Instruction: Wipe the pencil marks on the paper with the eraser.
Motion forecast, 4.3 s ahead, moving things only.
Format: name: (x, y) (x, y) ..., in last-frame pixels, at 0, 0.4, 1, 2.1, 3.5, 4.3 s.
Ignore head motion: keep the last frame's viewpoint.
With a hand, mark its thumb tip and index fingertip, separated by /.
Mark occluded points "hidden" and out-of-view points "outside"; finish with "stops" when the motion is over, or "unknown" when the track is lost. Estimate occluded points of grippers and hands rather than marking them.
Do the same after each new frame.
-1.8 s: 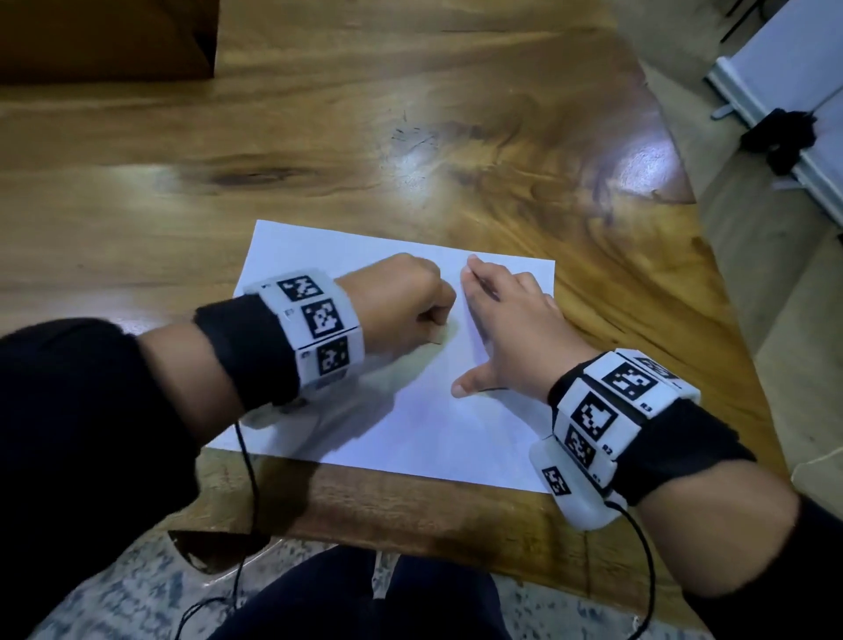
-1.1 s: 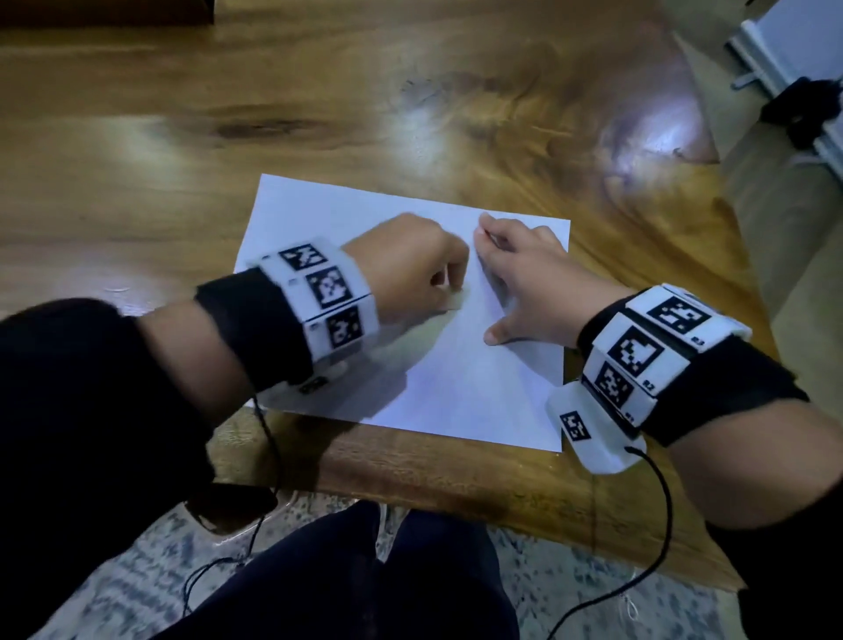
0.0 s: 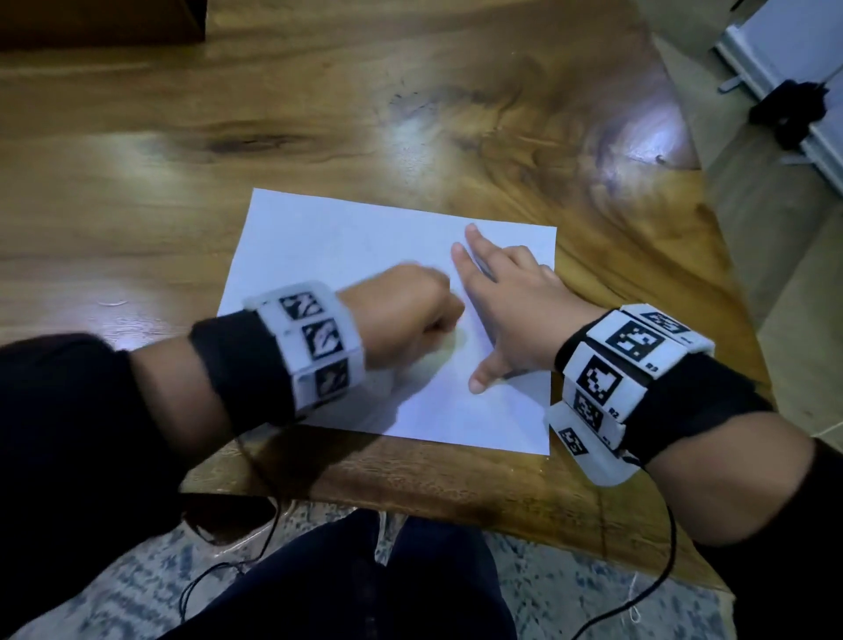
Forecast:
small white eraser: (447, 339) (439, 352) (432, 371) (436, 342) (462, 337) (460, 349)
left hand: (452, 331)/(441, 332) (436, 345)/(421, 349) (432, 366)/(422, 369) (450, 337)/(456, 318) (466, 325)/(459, 326) (463, 340)/(461, 339)
right hand: (468, 391)/(453, 242) (467, 392)/(454, 242) (465, 392)/(453, 243) (472, 424)/(472, 256) (466, 421)/(468, 251) (466, 420)/(468, 252)

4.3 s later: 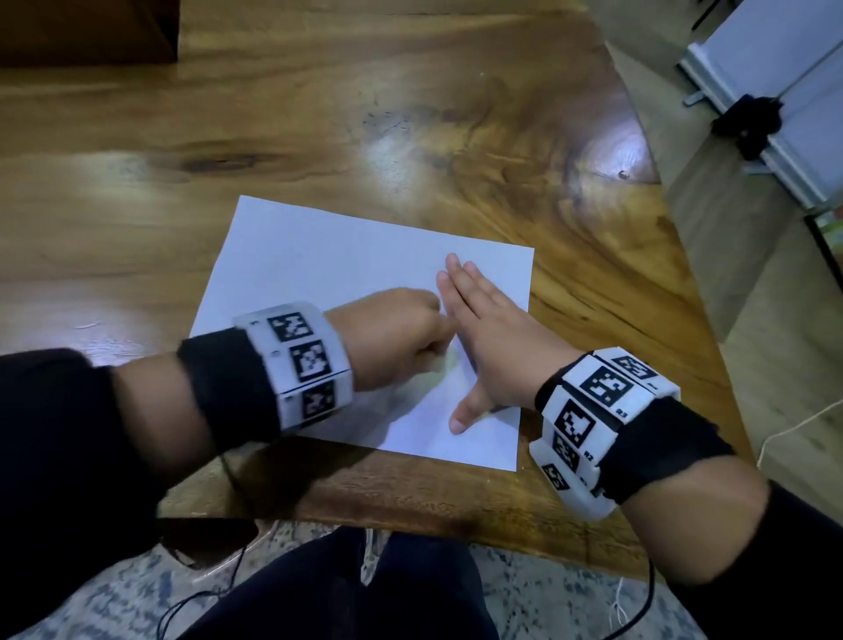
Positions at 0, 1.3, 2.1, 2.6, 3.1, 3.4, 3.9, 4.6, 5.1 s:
small white eraser: (435, 362) (358, 345) (421, 261) (396, 283) (394, 256) (390, 273) (418, 264) (428, 258) (426, 304)
white sheet of paper: (364, 329) (344, 342) stops
left hand: (437, 353)/(436, 352) (359, 335)/(383, 332) (425, 250)/(425, 243) (404, 272)/(396, 267) (397, 248)/(394, 245) (393, 268)/(394, 264) (419, 255)/(418, 252) (433, 251)/(425, 246) (422, 294)/(417, 292)
right hand: (442, 432)/(441, 266) (459, 400)/(486, 258) (419, 394)/(436, 258) (418, 395)/(419, 262) (419, 396)/(420, 263) (419, 396)/(420, 263) (419, 397)/(445, 256) stops

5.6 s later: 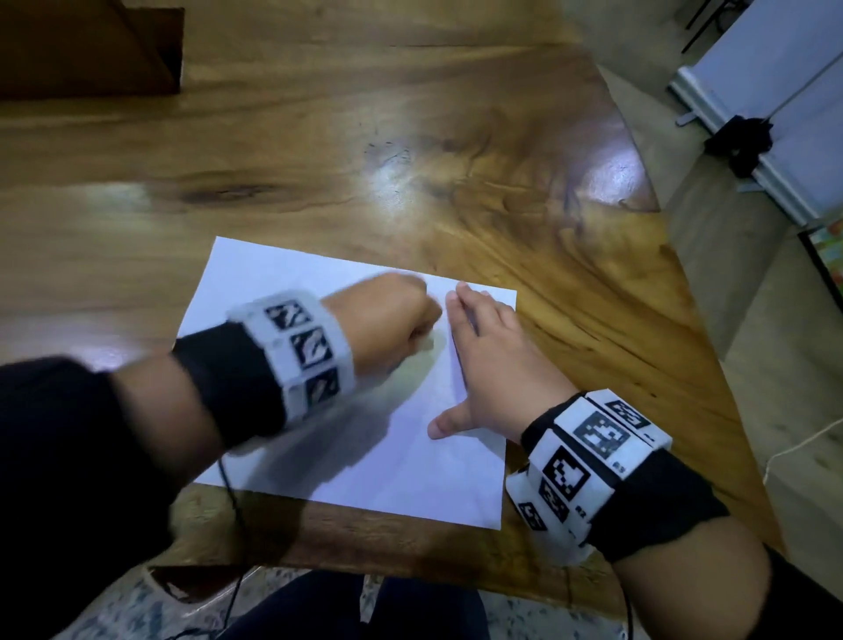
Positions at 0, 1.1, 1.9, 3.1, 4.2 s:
small white eraser: (424, 342) (422, 334) (423, 327) (397, 379) (397, 441)
left hand: (419, 331)/(410, 339) (412, 325)/(415, 324) (409, 307)/(414, 307) (392, 375)/(390, 378) (397, 428)/(390, 421)

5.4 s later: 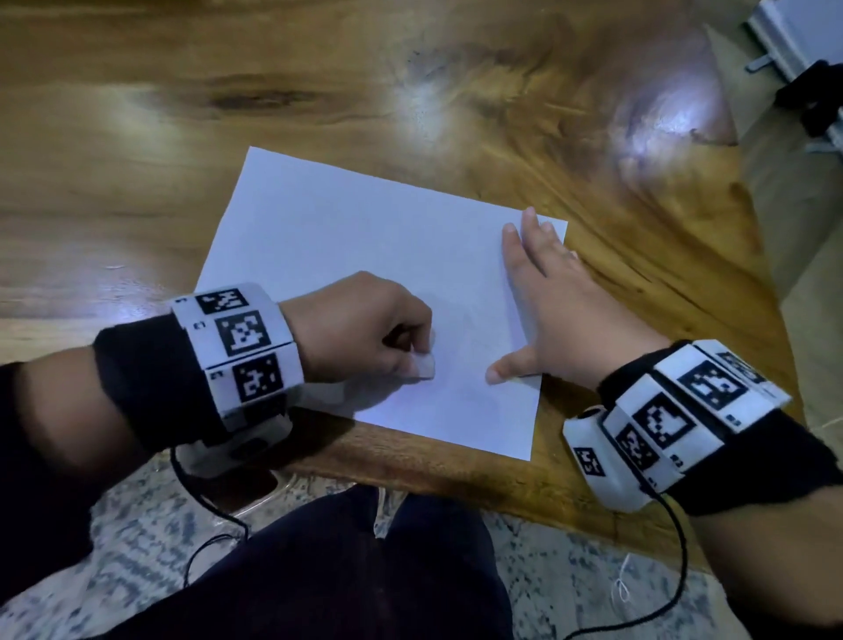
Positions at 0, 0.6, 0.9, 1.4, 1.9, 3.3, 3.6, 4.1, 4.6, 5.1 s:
small white eraser: (421, 364) (431, 401) (424, 357) (420, 401) (409, 382) (441, 342) (432, 404) (458, 355) (412, 363) (418, 388)
left hand: (426, 362)/(428, 346) (446, 394)/(427, 399) (425, 360)/(402, 364) (419, 389)/(408, 395) (410, 368)/(395, 373) (449, 329)/(446, 326) (446, 387)/(435, 391) (464, 345)/(449, 352) (426, 359)/(398, 366) (425, 376)/(422, 379)
right hand: (478, 382)/(507, 226) (459, 390)/(513, 242) (459, 391)/(512, 244) stops

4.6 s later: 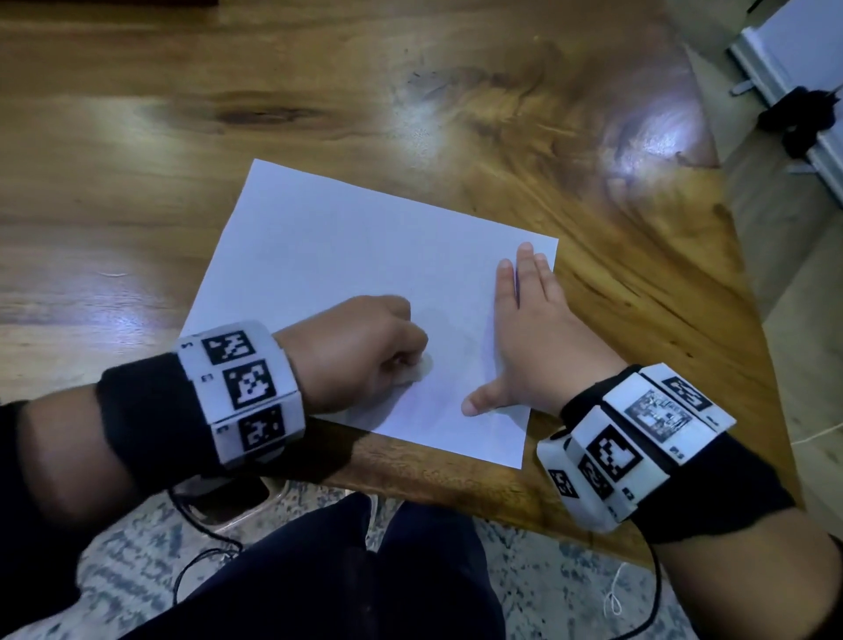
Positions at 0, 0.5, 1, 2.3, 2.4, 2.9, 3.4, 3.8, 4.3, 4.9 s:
small white eraser: (410, 372) (414, 397) (415, 325) (449, 234) (446, 247) (446, 280) (457, 276) (450, 287) (465, 255) (463, 279)
white sheet of paper: (371, 310) (373, 310) (366, 309) (347, 309) stops
left hand: (423, 368)/(395, 375) (422, 385)/(419, 388) (425, 299)/(426, 311) (452, 222)/(452, 216) (451, 238)/(447, 231) (455, 270)/(455, 264) (464, 268)/(468, 263) (455, 278)/(457, 273) (466, 252)/(469, 247) (467, 272)/(463, 270)
right hand: (450, 408)/(510, 259) (452, 405)/(511, 257) (480, 385)/(519, 252) (452, 369)/(484, 231) (451, 369)/(484, 230) (450, 368)/(482, 229) (446, 369)/(482, 227) (446, 369)/(491, 224) stops

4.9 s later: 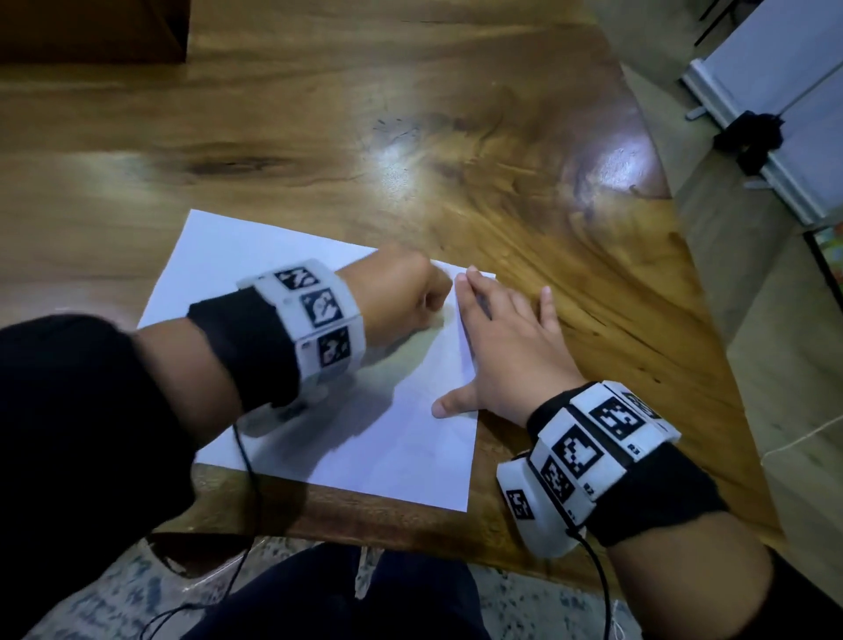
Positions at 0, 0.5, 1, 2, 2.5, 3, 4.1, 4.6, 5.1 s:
small white eraser: (433, 318) (415, 321) (418, 352) (414, 377) (367, 361) (386, 462) (422, 416) (404, 446) (402, 444)
left hand: (436, 311)/(432, 309) (414, 318)/(421, 308) (421, 346)/(415, 347) (425, 367)/(416, 368) (368, 359)/(373, 341) (399, 461)/(375, 466) (408, 402)/(419, 400) (401, 436)/(403, 436) (400, 439)/(396, 442)
right hand: (421, 408)/(458, 265) (432, 444)/(455, 281) (430, 447)/(455, 285) (428, 447)/(455, 286) (430, 441)/(456, 287) (426, 448)/(461, 293) stops

